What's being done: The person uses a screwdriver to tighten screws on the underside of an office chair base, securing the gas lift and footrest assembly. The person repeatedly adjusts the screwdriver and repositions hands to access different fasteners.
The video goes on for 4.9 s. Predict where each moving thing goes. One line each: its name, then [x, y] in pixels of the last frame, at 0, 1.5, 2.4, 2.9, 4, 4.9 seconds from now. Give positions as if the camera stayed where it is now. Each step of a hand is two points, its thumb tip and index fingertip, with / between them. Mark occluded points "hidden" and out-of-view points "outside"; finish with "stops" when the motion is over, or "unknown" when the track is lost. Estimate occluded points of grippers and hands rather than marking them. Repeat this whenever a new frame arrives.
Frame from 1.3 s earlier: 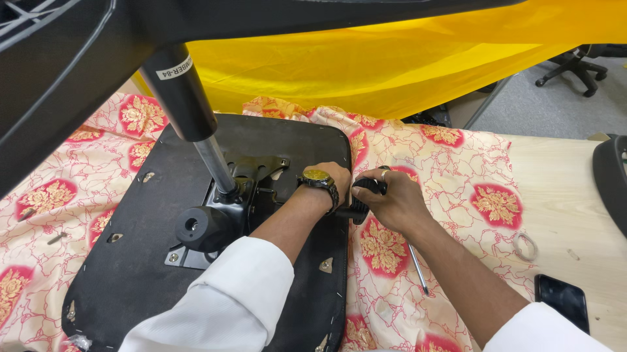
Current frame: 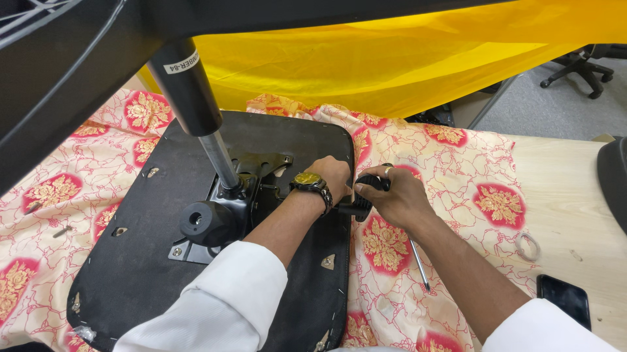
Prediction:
black-handled screwdriver: [413, 248] [413, 248] [382, 138] [355, 149] [330, 166] [301, 197]
left hand: [347, 191]/[342, 183] [340, 151]/[340, 165] [313, 183]/[314, 184] [309, 183]/[313, 184] [318, 192]/[329, 190] [320, 189]/[318, 188]
right hand: [358, 189]/[364, 183] [358, 188]/[358, 183] [376, 124]/[405, 99] [351, 142]/[371, 115] [318, 177]/[326, 149] [306, 211]/[308, 184]

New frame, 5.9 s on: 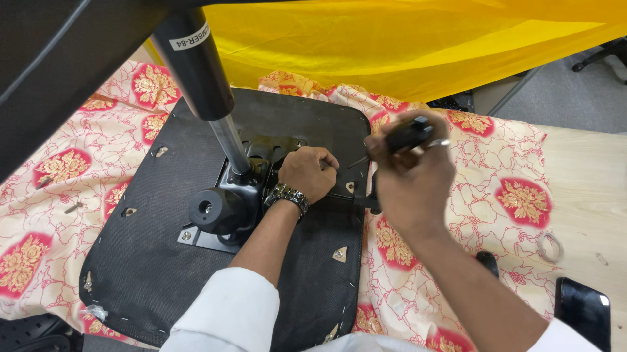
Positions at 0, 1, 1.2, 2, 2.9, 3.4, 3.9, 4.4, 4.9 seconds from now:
black-handled screwdriver: [397, 142] [452, 143] [454, 144] [458, 144] [393, 132] [370, 122] [365, 117] [363, 119] [360, 116]
left hand: [327, 169]/[334, 168] [344, 173]/[361, 166] [346, 169]/[362, 159] [350, 176]/[369, 163] [354, 190]/[360, 155] [355, 190]/[359, 160] [348, 182]/[356, 160] stops
right hand: [371, 142]/[401, 123] [444, 125]/[475, 121] [447, 126]/[479, 120] [450, 126]/[481, 123] [377, 124]/[411, 100] [349, 119]/[372, 62] [355, 119]/[370, 55] [349, 121]/[363, 63] [351, 120]/[363, 59]

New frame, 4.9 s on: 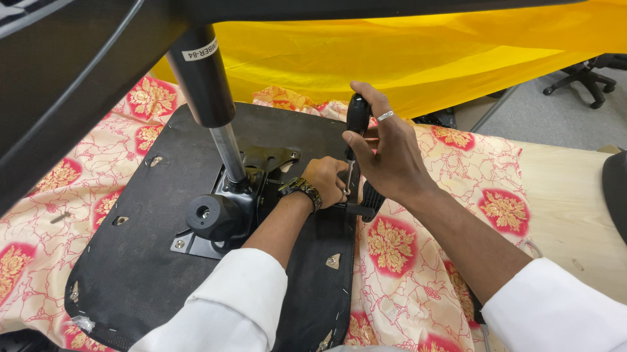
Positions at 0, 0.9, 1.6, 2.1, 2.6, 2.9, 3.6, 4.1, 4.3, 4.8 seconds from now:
right hand: [347, 136]/[357, 84] [347, 142]/[368, 97] [342, 138]/[357, 93] [341, 134]/[360, 96] [334, 124]/[355, 98] [346, 124]/[375, 100] [340, 125]/[356, 101] [340, 130]/[360, 107] [344, 128]/[355, 100] [342, 129]/[368, 107]

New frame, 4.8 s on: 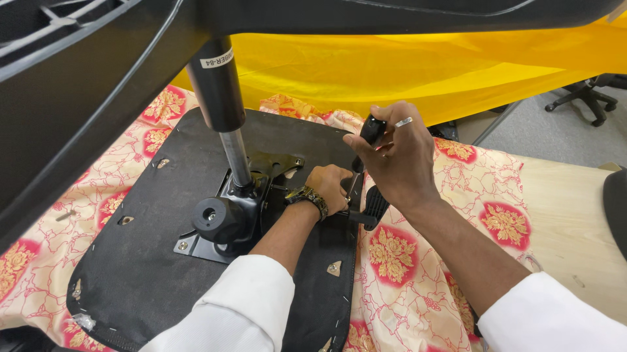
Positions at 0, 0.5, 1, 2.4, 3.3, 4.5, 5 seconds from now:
left hand: [344, 201]/[351, 175] [346, 204]/[353, 177] [343, 200]/[348, 180] [345, 197]/[353, 185] [356, 204]/[351, 188] [349, 207]/[354, 183] [349, 206]/[352, 184]
right hand: [352, 140]/[378, 119] [355, 136]/[368, 110] [343, 137]/[360, 113] [347, 132]/[362, 110] [352, 136]/[367, 111] [349, 142]/[373, 119] [356, 138]/[368, 112]

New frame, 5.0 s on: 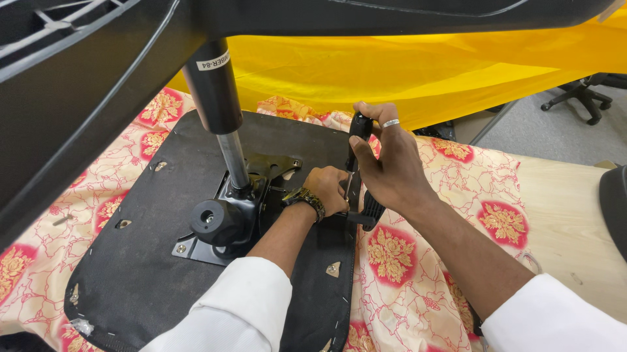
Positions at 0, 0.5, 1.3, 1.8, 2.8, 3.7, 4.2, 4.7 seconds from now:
right hand: [354, 139]/[365, 112] [345, 139]/[371, 120] [353, 137]/[378, 118] [365, 137]/[379, 116] [352, 137]/[367, 116] [345, 144]/[364, 125] [351, 141]/[378, 127] [354, 139]/[377, 120]

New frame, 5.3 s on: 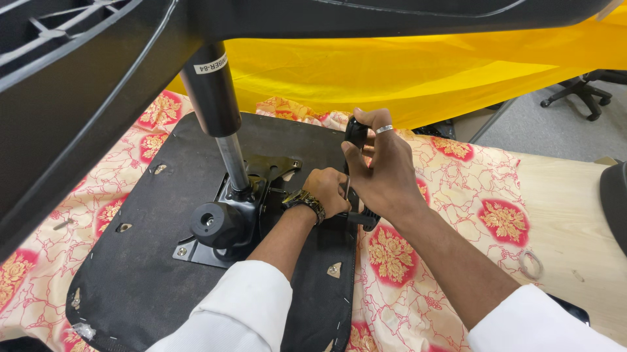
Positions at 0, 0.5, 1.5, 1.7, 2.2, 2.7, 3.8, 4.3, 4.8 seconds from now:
black-handled screwdriver: [354, 147] [358, 146] [362, 149] [361, 155] [354, 156] [365, 153] [360, 148] [368, 146] [354, 156]
left hand: [350, 208]/[347, 192] [348, 207]/[346, 193] [348, 206]/[345, 196] [350, 206]/[350, 191] [348, 207]/[345, 193] [348, 207]/[352, 189] [346, 206]/[348, 189] [344, 206]/[351, 187] [339, 198]/[348, 187]
right hand: [344, 144]/[360, 116] [350, 139]/[367, 119] [352, 138]/[370, 120] [344, 145]/[371, 131] [339, 148]/[361, 132] [352, 139]/[379, 126] [352, 143]/[371, 123] [358, 141]/[382, 117] [363, 167]/[350, 154]

